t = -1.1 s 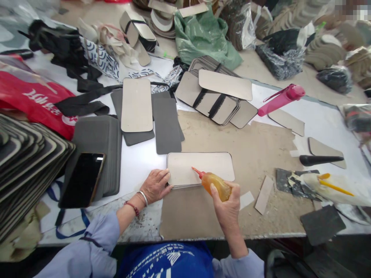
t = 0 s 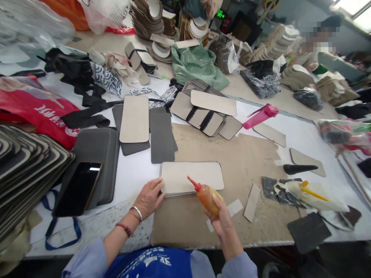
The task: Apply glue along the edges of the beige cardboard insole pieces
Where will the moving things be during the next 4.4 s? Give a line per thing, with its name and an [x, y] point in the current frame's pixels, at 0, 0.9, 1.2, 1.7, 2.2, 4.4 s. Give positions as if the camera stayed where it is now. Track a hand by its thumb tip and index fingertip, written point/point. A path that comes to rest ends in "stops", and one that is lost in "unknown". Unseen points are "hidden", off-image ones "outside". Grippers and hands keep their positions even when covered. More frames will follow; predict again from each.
glue squeeze bottle with red nozzle: [208, 198] [246, 188] [250, 186] [255, 181] [254, 182] [250, 182]
beige cardboard piece: [192, 176] [193, 177] [194, 177] [198, 180] [195, 180] [252, 149]
left hand: [164, 192]/[166, 184] [163, 190]/[162, 189] [166, 191]/[163, 193] [176, 194]/[168, 197] [177, 193]/[171, 192] [178, 213]/[177, 208]
right hand: [213, 195]/[213, 194] [253, 190]/[240, 184] [255, 192]/[247, 182] [253, 187]/[246, 180] [250, 185]/[255, 184] [239, 185]/[250, 182]

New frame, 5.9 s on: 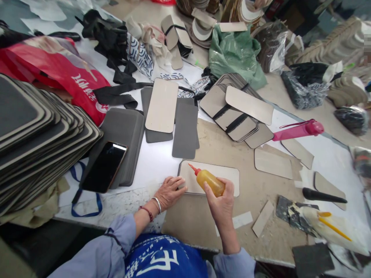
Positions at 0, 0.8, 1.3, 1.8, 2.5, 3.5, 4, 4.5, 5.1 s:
glue squeeze bottle with red nozzle: [209, 181] [205, 179] [205, 180] [212, 181] [217, 182] [239, 187] [252, 189] [208, 195] [229, 197]
right hand: [207, 184]/[217, 180] [205, 179]/[212, 181] [204, 180]/[210, 180] [211, 182]/[218, 182] [216, 184]/[222, 183] [239, 188]/[245, 189] [249, 189]/[257, 192] [209, 196]/[216, 195] [229, 199]/[236, 201]

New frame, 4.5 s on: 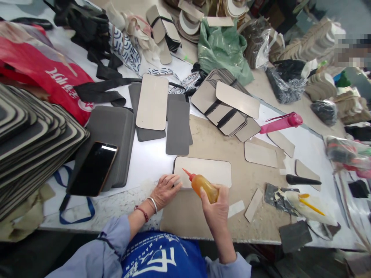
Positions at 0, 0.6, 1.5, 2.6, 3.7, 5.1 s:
glue squeeze bottle with red nozzle: [203, 188] [223, 188] [210, 192] [244, 203] [222, 203] [239, 200]
left hand: [177, 187]/[182, 185] [176, 188]/[182, 186] [176, 188]/[181, 187] [174, 189]/[182, 187] [176, 187]/[177, 186] [176, 172]/[174, 168]
right hand: [204, 189]/[211, 187] [223, 190]/[229, 191] [213, 193]/[218, 193] [243, 203]/[251, 207] [222, 203]/[230, 205] [248, 205]/[238, 200]

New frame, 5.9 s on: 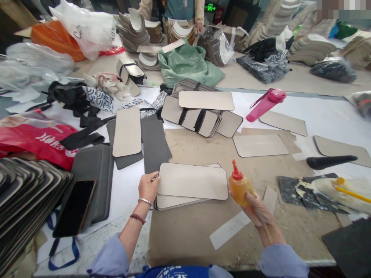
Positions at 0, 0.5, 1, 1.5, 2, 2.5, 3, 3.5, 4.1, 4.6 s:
glue squeeze bottle with red nozzle: [240, 188] [250, 171] [258, 176] [269, 186] [245, 197] [203, 208] [183, 213] [153, 216] [161, 221] [169, 224]
beige cardboard piece: [193, 181] [193, 183] [161, 148] stops
left hand: [158, 177]/[159, 174] [159, 179]/[159, 179] [125, 166]/[120, 164] [137, 173]/[136, 173] [161, 197]/[157, 187] [159, 202]/[156, 190] [163, 222]/[165, 208] [145, 226]/[155, 204] [149, 229]/[162, 208] [161, 232]/[173, 209]
right hand: [246, 193]/[241, 180] [250, 176]/[250, 170] [257, 179]/[260, 177] [276, 192]/[271, 182] [252, 205]/[244, 192] [206, 216]/[210, 206] [187, 211]/[185, 205] [148, 234]/[168, 207] [160, 227]/[180, 211] [180, 224]/[181, 215]

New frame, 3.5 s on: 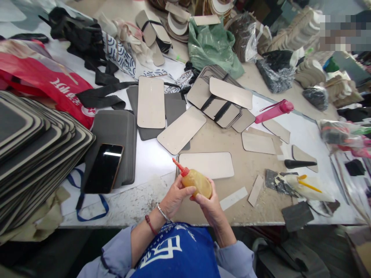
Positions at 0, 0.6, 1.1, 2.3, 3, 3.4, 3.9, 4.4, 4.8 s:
glue squeeze bottle with red nozzle: [197, 182] [204, 186] [208, 190] [213, 172] [206, 167] [208, 167] [212, 167] [228, 166] [242, 166]
left hand: [196, 188]/[194, 174] [202, 190]/[202, 178] [211, 193]/[208, 180] [183, 181]/[186, 175] stops
right hand: [198, 194]/[204, 178] [207, 190]/[212, 182] [221, 189]/[211, 185] [220, 170]/[217, 169] [204, 169]/[212, 164] [206, 169]/[213, 164] [210, 167]/[218, 165] [227, 166]/[235, 166] [241, 165]/[250, 167]

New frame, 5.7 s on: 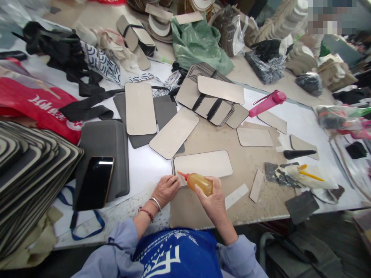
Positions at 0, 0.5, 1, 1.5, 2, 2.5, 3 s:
glue squeeze bottle with red nozzle: [199, 184] [241, 173] [234, 178] [213, 194] [246, 186] [231, 193] [232, 188]
right hand: [199, 186]/[206, 179] [239, 173]/[247, 173] [232, 178]/[240, 177] [213, 196]/[220, 191] [244, 186]/[252, 186] [233, 192]/[240, 189] [232, 189]/[239, 187]

